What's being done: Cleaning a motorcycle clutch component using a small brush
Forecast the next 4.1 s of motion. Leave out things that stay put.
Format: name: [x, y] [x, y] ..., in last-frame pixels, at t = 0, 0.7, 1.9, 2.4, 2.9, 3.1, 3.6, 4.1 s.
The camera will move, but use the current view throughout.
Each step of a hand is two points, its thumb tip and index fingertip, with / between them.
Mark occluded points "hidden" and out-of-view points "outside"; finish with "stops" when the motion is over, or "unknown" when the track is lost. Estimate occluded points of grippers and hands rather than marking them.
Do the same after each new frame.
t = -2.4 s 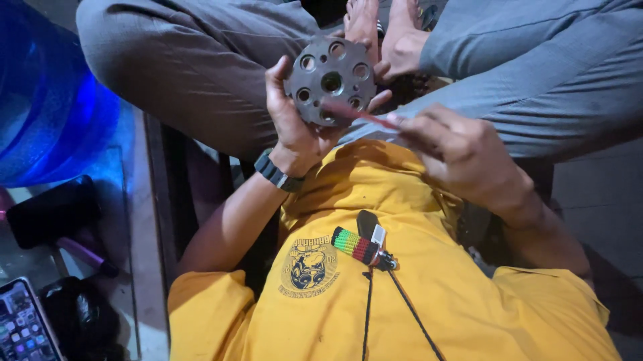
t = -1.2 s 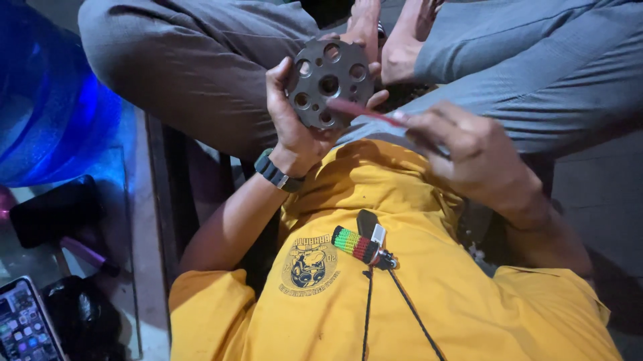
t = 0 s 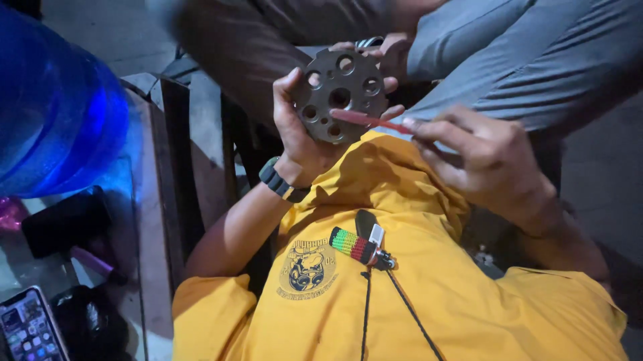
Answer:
round metal clutch plate with holes: [340, 96] [328, 91] [322, 86] stops
red toothbrush: [382, 123] [391, 106] [390, 101] [373, 121] [373, 118] [373, 118] [369, 120] [367, 127]
left hand: [298, 70]/[353, 47] [287, 67]/[337, 38] [281, 63]/[330, 38] stops
right hand: [413, 145]/[409, 124] [424, 128]/[418, 116] [424, 124]/[410, 107] [404, 145]/[397, 128] [403, 143]/[394, 123] [404, 139]/[398, 123] [400, 146]/[396, 124] [397, 152]/[388, 131]

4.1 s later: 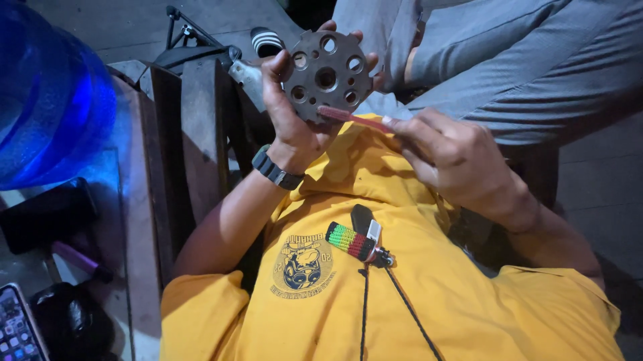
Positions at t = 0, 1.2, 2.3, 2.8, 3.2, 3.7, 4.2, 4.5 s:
round metal clutch plate with holes: [325, 77] [327, 78] [315, 93] [301, 91] [284, 94] [274, 94] [287, 85] [291, 86]
red toothbrush: [368, 122] [373, 116] [364, 116] [342, 103] [324, 99] [313, 102] [316, 108] [328, 104]
left hand: [284, 53]/[333, 26] [285, 55]/[332, 30] [281, 75]/[316, 62] [266, 80]/[294, 66] [249, 83]/[272, 64] [241, 86]/[257, 63] [255, 72]/[276, 59] [260, 76]/[279, 64]
right hand: [397, 148]/[390, 126] [405, 143]/[399, 122] [386, 131]/[380, 121] [366, 118]/[357, 108] [357, 112]/[349, 105] [346, 120]/[334, 107] [348, 128]/[336, 101] [353, 122]/[347, 101]

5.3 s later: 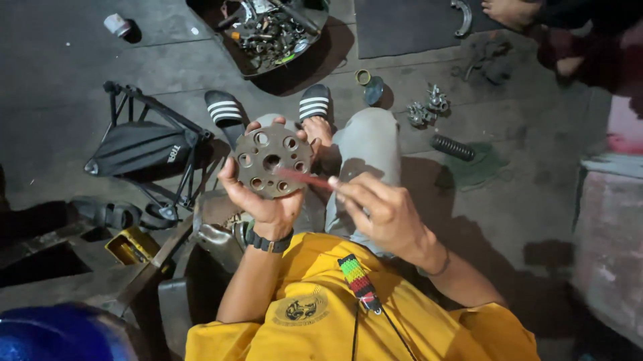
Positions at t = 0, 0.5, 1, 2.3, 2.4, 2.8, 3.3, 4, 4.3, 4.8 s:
round metal clutch plate with holes: [271, 161] [261, 179] [263, 180] [274, 177] [280, 173] [279, 166] [278, 158] stops
red toothbrush: [314, 182] [300, 196] [302, 194] [327, 179] [324, 196] [336, 167] [336, 154] [334, 168] [334, 166] [327, 177]
left hand: [230, 159]/[255, 129] [220, 186]/[237, 151] [220, 186]/[240, 151] [232, 183]/[254, 149] [239, 178]/[260, 144] [239, 172]/[257, 135] [237, 167]/[251, 127] [239, 167]/[258, 129] stops
right hand: [344, 195]/[332, 181] [332, 204]/[321, 195] [334, 203]/[320, 190] [358, 193]/[353, 188] [355, 207]/[345, 197] [370, 178]/[355, 167] [372, 162]/[356, 153] [366, 179]/[353, 163] [369, 176]/[355, 162] [356, 189]/[346, 176]

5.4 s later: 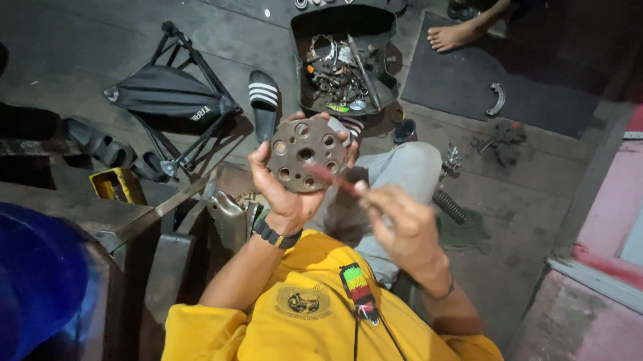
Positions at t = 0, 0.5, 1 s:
round metal clutch plate with holes: [305, 154] [313, 152] [319, 145]
left hand: [266, 143]/[300, 118] [272, 139]/[309, 116] [284, 131]/[319, 110]

